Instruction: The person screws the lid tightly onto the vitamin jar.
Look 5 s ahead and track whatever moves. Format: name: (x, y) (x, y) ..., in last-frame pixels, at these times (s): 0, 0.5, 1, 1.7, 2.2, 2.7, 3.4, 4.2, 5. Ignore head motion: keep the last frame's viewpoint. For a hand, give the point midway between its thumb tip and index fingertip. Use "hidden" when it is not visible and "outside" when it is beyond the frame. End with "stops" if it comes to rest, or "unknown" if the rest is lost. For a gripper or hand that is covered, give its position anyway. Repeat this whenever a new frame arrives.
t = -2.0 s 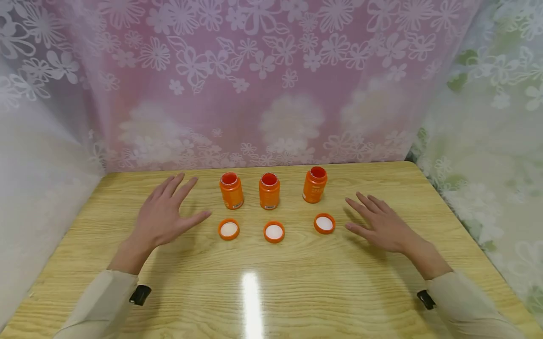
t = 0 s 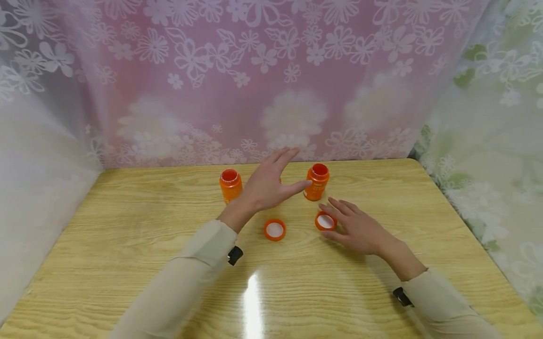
orange vitamin jar: (316, 183) (316, 183) (316, 183) (317, 183) (317, 182) (316, 185) (314, 190) (314, 191) (314, 195)
orange screw lid with white liner: (326, 221) (326, 221) (326, 221) (326, 221) (326, 221) (325, 223) (328, 223) (339, 218) (354, 180)
left hand: (311, 165) (319, 163) (322, 174) (323, 175) (327, 175) (326, 179) (324, 185) (325, 188) (324, 194)
right hand: (327, 219) (322, 221) (321, 223) (323, 224) (321, 223) (323, 225) (326, 226) (337, 218) (353, 183)

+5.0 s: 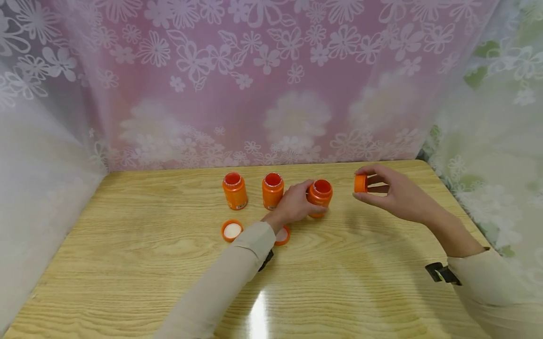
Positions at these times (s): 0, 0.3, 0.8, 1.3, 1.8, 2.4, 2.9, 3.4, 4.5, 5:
orange screw lid with white liner: (361, 184) (348, 177) (335, 174) (329, 176) (326, 183) (323, 187) stops
right hand: (359, 186) (347, 178) (340, 175) (329, 174) (325, 184) (324, 189) (324, 193) (324, 193) (320, 199) (320, 198)

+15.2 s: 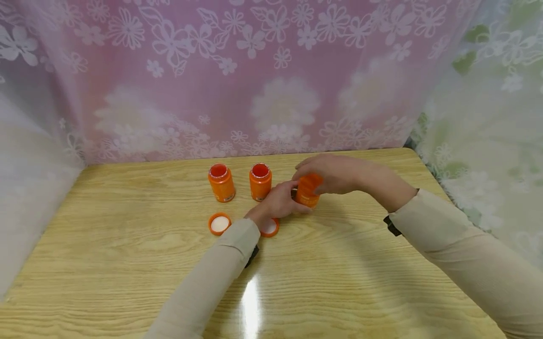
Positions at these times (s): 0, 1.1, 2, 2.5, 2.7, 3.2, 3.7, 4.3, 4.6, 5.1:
right hand: (310, 186) (308, 187) (304, 175) (310, 191) (310, 190) (309, 190) stops

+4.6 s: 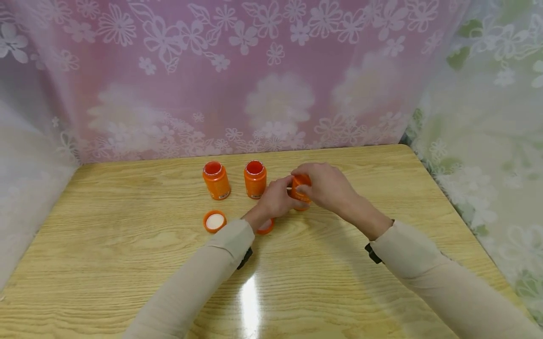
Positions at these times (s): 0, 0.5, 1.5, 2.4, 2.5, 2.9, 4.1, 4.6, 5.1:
orange vitamin jar: (300, 194) (301, 194) (305, 186) (307, 179) stops
orange screw lid with white liner: (301, 181) (302, 182) (308, 174) (310, 165) stops
left hand: (311, 193) (311, 193) (311, 184) (313, 180) (313, 177) (306, 161) (261, 172) (265, 173) (265, 174)
right hand: (299, 183) (301, 183) (305, 179) (342, 182) (343, 184) (337, 187) (280, 225) (273, 228) (273, 227)

